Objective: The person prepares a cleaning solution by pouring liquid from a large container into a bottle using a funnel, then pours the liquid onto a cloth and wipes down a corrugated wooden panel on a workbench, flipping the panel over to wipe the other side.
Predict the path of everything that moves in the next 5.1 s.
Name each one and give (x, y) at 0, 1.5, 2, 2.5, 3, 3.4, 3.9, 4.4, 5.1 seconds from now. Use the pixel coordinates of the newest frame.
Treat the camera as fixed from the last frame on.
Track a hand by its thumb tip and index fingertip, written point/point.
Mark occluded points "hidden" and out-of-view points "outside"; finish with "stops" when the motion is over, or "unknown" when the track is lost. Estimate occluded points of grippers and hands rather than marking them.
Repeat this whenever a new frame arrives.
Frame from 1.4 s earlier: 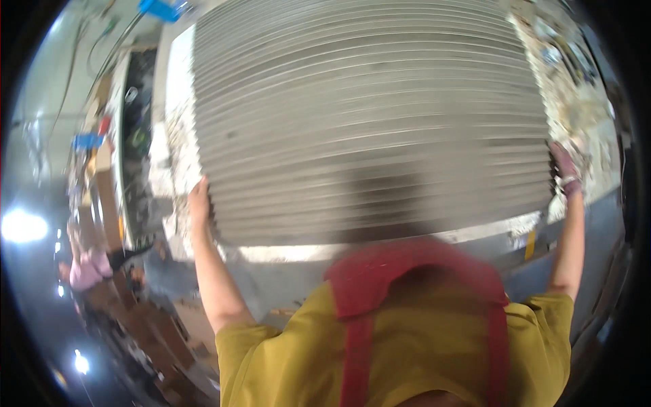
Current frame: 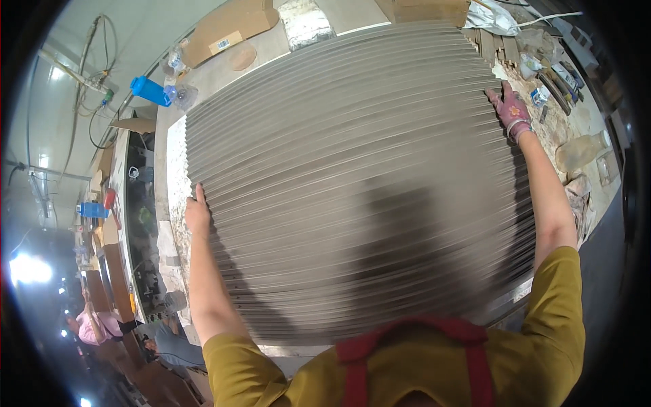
corrugated wooden panel: (356, 168) (344, 155) (336, 153) (331, 144) stops
left hand: (202, 187)/(194, 200) (190, 136)/(181, 150) (183, 134)/(179, 144) (223, 102)/(208, 97) (247, 109)/(234, 98) unknown
right hand: (489, 91)/(505, 81) (450, 42)/(468, 42) (443, 33)/(453, 22) (395, 43)/(401, 25) (376, 89)/(375, 59) (393, 181)/(387, 142) (421, 295)/(424, 260) (453, 302)/(461, 269) (457, 281)/(458, 256)

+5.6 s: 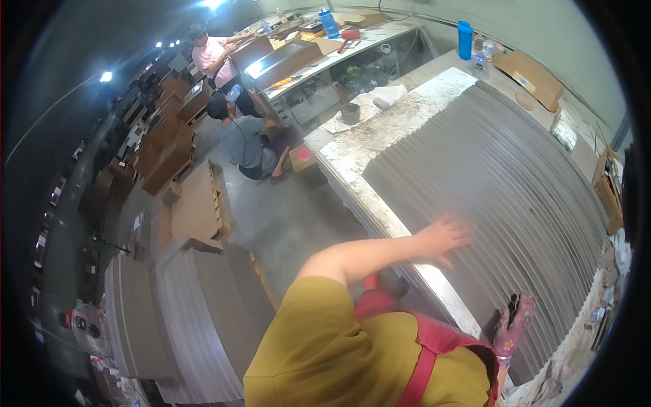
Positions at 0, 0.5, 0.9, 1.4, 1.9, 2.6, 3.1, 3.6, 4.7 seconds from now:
grey sanding block: (381, 104) (381, 104) (381, 104) (381, 104) (386, 109) (397, 119) (396, 132) (392, 132) (391, 137)
left hand: (448, 268)/(473, 239) (398, 207)/(404, 200) (328, 115)/(328, 114) (348, 116)/(345, 114) (351, 119)/(349, 118) (351, 120)/(348, 120) (351, 115)/(349, 115) (353, 117)/(351, 119) (353, 110)/(351, 114)
right hand: (505, 310)/(523, 293) (490, 258)/(505, 244) (495, 258)/(510, 246) (433, 155)/(434, 140) (389, 116)/(392, 102) (402, 120)/(408, 116) (400, 135)/(404, 132) (398, 134)/(402, 130) (394, 138)/(394, 135)

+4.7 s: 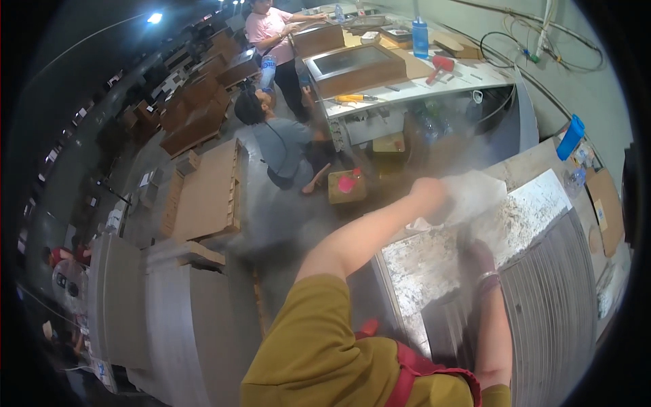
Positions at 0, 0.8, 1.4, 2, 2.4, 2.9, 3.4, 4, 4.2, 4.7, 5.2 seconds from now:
grey sanding block: (465, 244) (462, 239) (453, 225) (446, 203) (456, 207) (454, 211) (459, 218) (457, 218) (454, 216) (447, 220) (449, 220)
thin metal scraper blade: hidden hidden (428, 193) (429, 187) (427, 180) (435, 204) (434, 201) (432, 197) (428, 192) (430, 212) (430, 204)
left hand: (440, 197)/(435, 200) (449, 207)/(443, 207) (423, 182)/(416, 189) (419, 175)/(412, 185) (411, 180)/(406, 188) (421, 204)/(417, 215) (436, 200)/(430, 200) (422, 186)/(415, 193) (409, 184)/(405, 190) (414, 209)/(409, 214) (414, 202)/(411, 208)
right hand: (467, 246)/(468, 238) (467, 249)/(466, 241) (462, 232)/(453, 228) (449, 211)/(456, 197) (465, 212)/(453, 213) (462, 219)/(450, 214) (472, 222)/(461, 222) (466, 226)/(451, 224) (463, 224)/(451, 223) (455, 225)/(441, 220) (458, 226)/(443, 221)

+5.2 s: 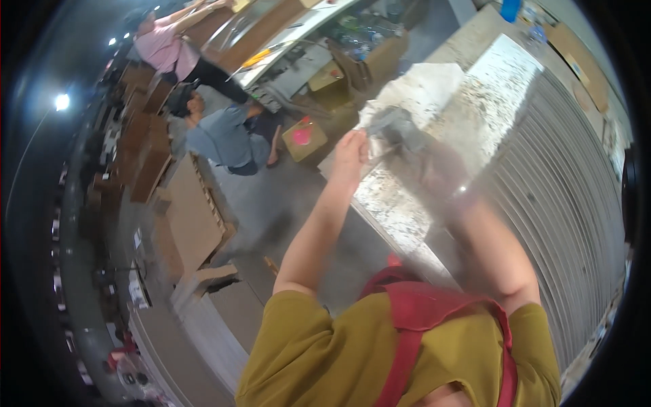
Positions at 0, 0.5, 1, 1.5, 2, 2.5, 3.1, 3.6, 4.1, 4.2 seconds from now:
grey sanding block: (409, 133) (406, 134) (410, 131) (410, 129) (408, 130) (428, 140) (422, 142) (429, 137) (415, 135) (412, 129)
thin metal scraper blade: (380, 125) (392, 136) (390, 142) (397, 145) (386, 134) (380, 118) hidden hidden (386, 119) (376, 114)
left hand: (362, 132)/(362, 139) (371, 144)/(370, 155) (378, 156)/(374, 156) (373, 168)/(375, 168) (374, 152)/(375, 162) (364, 132)/(365, 142) (395, 127)/(389, 130) (398, 124)/(392, 123) (369, 112)/(364, 120) (355, 110)/(352, 123)
right hand: (423, 136)/(403, 138) (422, 134)/(401, 137) (427, 133)/(405, 136) (424, 129)/(405, 129) (425, 133)/(412, 133) (443, 146)/(429, 147) (436, 143)/(425, 143) (451, 138)/(433, 141) (428, 138)/(413, 139) (425, 134)/(409, 135)

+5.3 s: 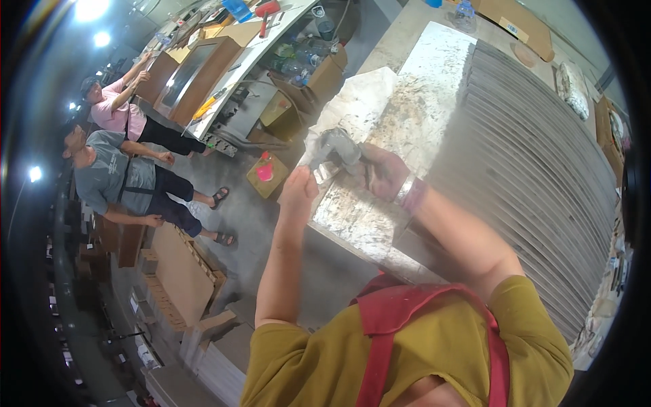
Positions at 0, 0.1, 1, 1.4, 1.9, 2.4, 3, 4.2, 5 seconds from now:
grey sanding block: (346, 149) (345, 147) (348, 144) (341, 153) (351, 143) (332, 141) (348, 131) (338, 126) (343, 146)
thin metal scraper blade: (320, 157) (334, 158) (338, 161) (319, 153) (338, 158) (314, 152) (309, 141) (316, 143) (313, 144)
left hand: (307, 169)/(308, 181) (313, 169)/(313, 180) (320, 175)/(322, 184) (310, 166)/(313, 176) (323, 173)/(326, 182) (301, 159)/(306, 171) (294, 157)/(299, 169) (300, 153)/(305, 165) (300, 154)/(303, 167)
right hand: (362, 142)/(342, 146) (362, 143)/(343, 146) (366, 143)/(349, 145) (362, 150)/(347, 152) (365, 140)/(351, 143) (345, 155)/(342, 138) (361, 131)/(351, 136) (348, 138)/(347, 126) (359, 141)/(340, 146)

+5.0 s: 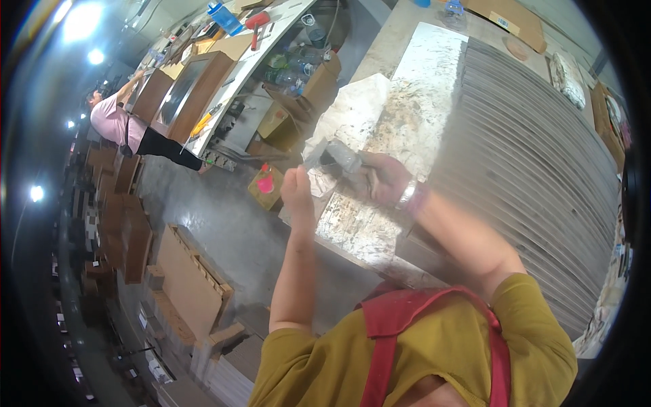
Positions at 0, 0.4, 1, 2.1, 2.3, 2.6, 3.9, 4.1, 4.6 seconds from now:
grey sanding block: (344, 158) (433, 179) (526, 208) (614, 266) (592, 219) (618, 260) (589, 211) (607, 231) (610, 289)
thin metal scraper blade: (314, 156) (332, 144) hidden hidden hidden hidden hidden hidden hidden
left hand: (301, 166)/(305, 179) (327, 154)/(313, 153) (457, 282)/(471, 240) (447, 279)/(470, 236) (445, 281)/(467, 238) (449, 283)/(466, 239) (453, 287)/(461, 241) stops
right hand: (360, 152)/(342, 157) (444, 205)/(436, 183) (527, 225)/(529, 210) (611, 261)/(612, 259) (595, 234)/(595, 223) (615, 256)/(615, 254) (585, 227)/(586, 219) (593, 238)/(596, 228) (605, 286)/(608, 280)

